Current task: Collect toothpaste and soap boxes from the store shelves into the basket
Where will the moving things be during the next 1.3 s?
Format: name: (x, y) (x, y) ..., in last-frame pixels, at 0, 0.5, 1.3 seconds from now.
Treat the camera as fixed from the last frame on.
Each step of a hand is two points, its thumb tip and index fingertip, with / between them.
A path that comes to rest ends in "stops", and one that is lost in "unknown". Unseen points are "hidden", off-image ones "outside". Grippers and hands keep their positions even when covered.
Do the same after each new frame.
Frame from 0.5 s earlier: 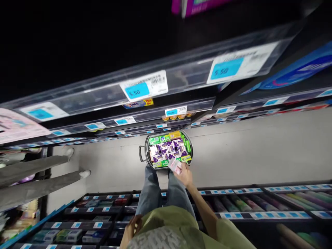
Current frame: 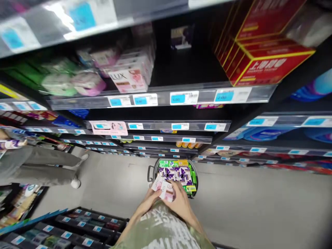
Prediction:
pink and white LUX soap box: (158, 185) (141, 181) (125, 151)
pink and white LUX soap box: (167, 191) (162, 180) (150, 160)
left hand: (161, 190)/(163, 183) (139, 180)/(143, 169) (120, 151)/(131, 142)
right hand: (165, 197)/(166, 181) (160, 191)/(161, 170) (153, 162)/(159, 158)

